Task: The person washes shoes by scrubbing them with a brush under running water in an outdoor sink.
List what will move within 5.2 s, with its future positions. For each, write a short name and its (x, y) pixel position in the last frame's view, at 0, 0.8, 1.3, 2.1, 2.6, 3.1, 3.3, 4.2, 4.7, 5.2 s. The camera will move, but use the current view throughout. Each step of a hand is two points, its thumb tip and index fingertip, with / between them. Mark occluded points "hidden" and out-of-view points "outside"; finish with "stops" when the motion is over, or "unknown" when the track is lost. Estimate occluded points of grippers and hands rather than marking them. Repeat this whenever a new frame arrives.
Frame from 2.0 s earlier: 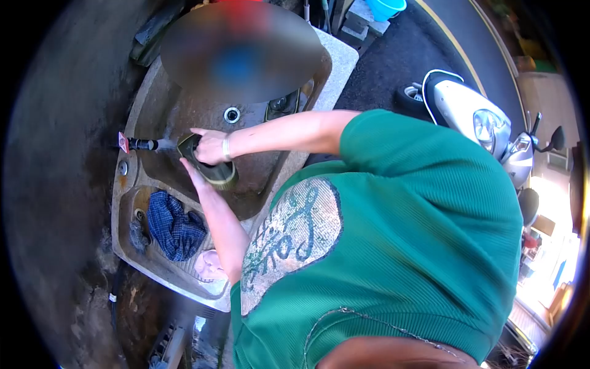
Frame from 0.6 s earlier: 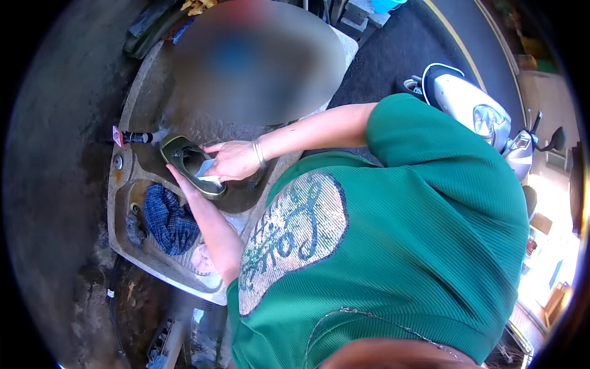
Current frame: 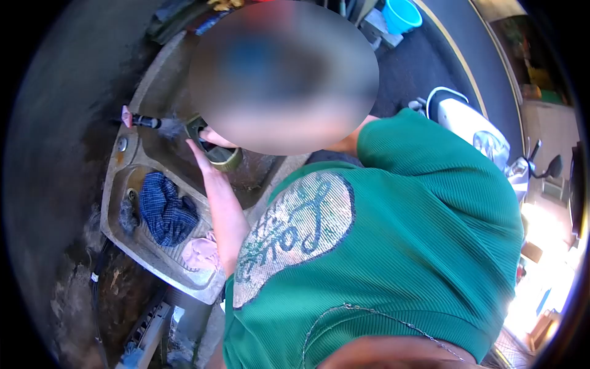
olive green canvas shoe: (212, 146) (183, 144) (188, 158) (200, 168) (200, 162) (193, 166) (197, 165) (201, 160) (186, 161) (174, 150)
white and pale blue scrub brush: hidden hidden (201, 153) (208, 154) (191, 142) (193, 153) (195, 141) (196, 136) (186, 146) (171, 126)
left hand: (187, 141)/(208, 128) (175, 149)/(190, 127) (165, 160)/(178, 142) (177, 166)/(196, 145) (180, 166)/(194, 147) (174, 167)/(190, 148) (176, 162)/(192, 148) (177, 155)/(194, 145) (167, 160)/(181, 140) (157, 151)/(169, 130)
right hand: (213, 142)/(211, 137) (205, 144)/(199, 142) (222, 151)/(206, 153) (217, 155)/(209, 154) (203, 156)/(201, 151) (203, 163)/(202, 159) (205, 157)/(204, 155) (207, 149)/(206, 147) (195, 148)/(194, 147) (182, 135)/(182, 132)

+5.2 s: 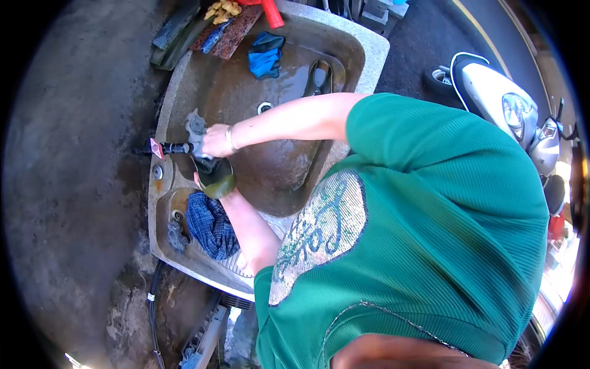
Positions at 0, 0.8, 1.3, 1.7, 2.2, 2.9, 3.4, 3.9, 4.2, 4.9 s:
olive green canvas shoe: (211, 171) (226, 173) (226, 174) (232, 173) (234, 173) (242, 171) (245, 181) (242, 183) (242, 183) (234, 167)
white and pale blue scrub brush: (203, 150) (223, 153) (218, 149) (225, 140) (242, 151) (240, 139) (247, 156) (254, 130) (244, 165) (225, 143)
left hand: (194, 175)/(201, 153) (207, 177)/(216, 153) (205, 180)/(217, 156) (210, 177)/(223, 155) (210, 176)/(225, 154) (218, 178)/(233, 158) (221, 183)/(237, 162) (219, 188)/(221, 161) (219, 178)/(231, 153) (253, 168)/(243, 151)
right hand: (216, 156)/(215, 154) (234, 157)/(233, 155) (234, 161)/(232, 160) (245, 147)/(231, 145) (261, 158)/(246, 158) (248, 153)/(242, 141) (259, 164)/(247, 161) (265, 145)/(249, 137) (261, 174)/(234, 170) (228, 155)/(227, 149)

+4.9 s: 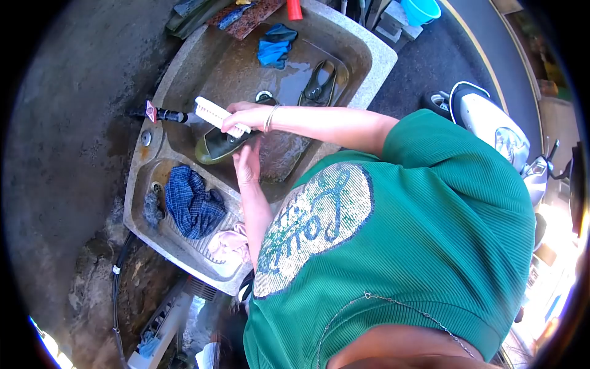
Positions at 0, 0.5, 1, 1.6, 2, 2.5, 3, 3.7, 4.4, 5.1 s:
olive green canvas shoe: (224, 144) (228, 145) (200, 119) (206, 126) (232, 134) (244, 143) (245, 142) (242, 148) (239, 149) (230, 155)
white and pale blue scrub brush: (221, 117) (215, 123) (253, 82) (218, 91) (230, 127) (237, 138) (237, 132) (236, 138) (235, 143) (231, 149)
left hand: (244, 148)/(236, 130) (203, 154)/(215, 130) (190, 133)/(200, 110) (185, 128)/(194, 111) (206, 132)/(223, 116) (213, 134)/(233, 121) (211, 134)/(227, 118) (211, 139)/(227, 126) (211, 136)/(229, 120) (206, 141)/(224, 128)
right hand: (222, 129)/(222, 125) (217, 132)/(210, 125) (256, 95)/(244, 86) (227, 95)/(232, 88) (221, 124)/(235, 114) (255, 145)/(251, 138) (245, 133)/(245, 131) (246, 141)/(241, 138) (243, 142)/(237, 137) (245, 147)/(239, 144)

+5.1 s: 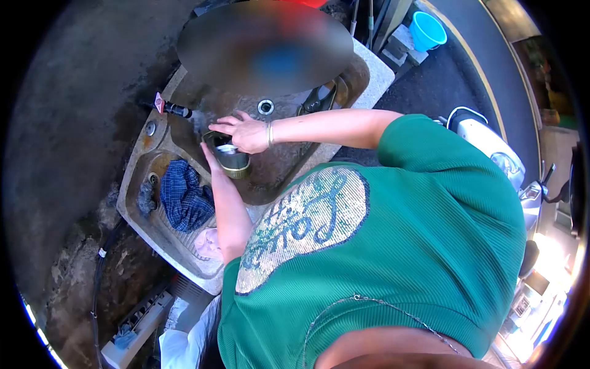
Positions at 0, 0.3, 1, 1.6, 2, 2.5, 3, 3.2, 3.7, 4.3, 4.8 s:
olive green canvas shoe: (227, 155) (227, 154) (223, 157) (228, 152) (226, 157) (236, 147) (223, 157) (231, 150) (218, 162) (234, 152) (232, 146)
white and pale blue scrub brush: (228, 148) (227, 147) (227, 152) (226, 140) (229, 153) (230, 133) (226, 151) (224, 137) (223, 156) (229, 139) (230, 140)
left hand: (206, 138)/(224, 129) (204, 139)/(221, 129) (203, 140)/(219, 130) (202, 139)/(217, 129) (207, 139)/(219, 130) (210, 136)/(223, 130) (203, 140)/(219, 130) (205, 136)/(219, 128) (199, 145)/(213, 134) (203, 136)/(220, 126) (200, 135)/(218, 127)
right hand: (241, 147)/(236, 144) (240, 148)/(236, 145) (242, 151)/(239, 148) (234, 144)/(230, 140) (241, 151)/(237, 147) (235, 139)/(231, 135) (239, 151)/(232, 147) (229, 141)/(224, 136) (236, 154)/(229, 151) (238, 142)/(234, 138) (240, 140)/(235, 135)

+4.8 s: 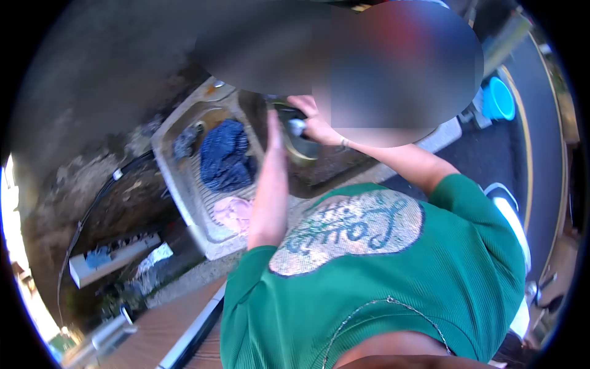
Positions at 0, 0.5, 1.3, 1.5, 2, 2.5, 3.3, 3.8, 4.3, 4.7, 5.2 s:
olive green canvas shoe: (295, 132) (292, 136) (298, 139) (285, 141) (244, 139) (222, 122) (290, 121) (277, 101) (289, 108) (316, 110) (305, 104)
white and pale blue scrub brush: (298, 126) (294, 128) (298, 125) (293, 135) (302, 110) (360, 117) (368, 102) stops
left hand: (270, 109)/(289, 108) (266, 113)/(293, 106) (267, 114)/(289, 112) (265, 115)/(288, 113) (213, 132)/(234, 116) (213, 128)/(201, 113) (267, 113)/(289, 102) (266, 90)/(275, 85) (280, 97)/(296, 92) (290, 106)/(294, 113) (293, 97)/(297, 100)
right hand: (308, 130)/(305, 124) (304, 129)/(304, 124) (303, 129)/(302, 124) (307, 135)/(306, 133) (326, 116)/(317, 109) (362, 115)/(363, 112) (354, 113)/(354, 104) (347, 124)/(346, 118) (315, 84)/(315, 95) (333, 80)/(315, 86) (325, 75)/(313, 78)

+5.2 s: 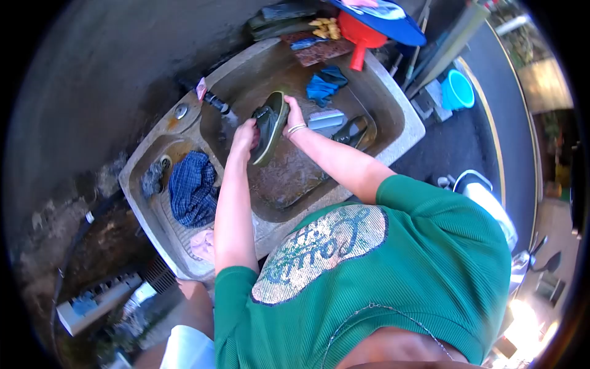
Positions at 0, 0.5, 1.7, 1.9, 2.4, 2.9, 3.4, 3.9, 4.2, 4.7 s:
olive green canvas shoe: (268, 127) (243, 116) (279, 164) (273, 159) (274, 154) (272, 159) (280, 161) (282, 133) (273, 154) (275, 148)
left hand: (256, 121)/(259, 125) (240, 113)/(234, 105) (286, 149)/(280, 135) (291, 151)/(284, 138) (278, 127)/(272, 121) (279, 135)/(274, 132) (290, 149)/(279, 141) (290, 130)/(283, 124) (288, 132)/(277, 128) (288, 136)/(284, 127)
right hand: (285, 95)/(274, 100) (269, 105)/(257, 99) (286, 125)/(272, 132) (276, 125)/(266, 133) (269, 112)/(257, 125) (273, 123)/(259, 134) (279, 127)/(264, 137) (268, 111)/(252, 124) (274, 112)/(253, 129) (277, 109)/(259, 121)

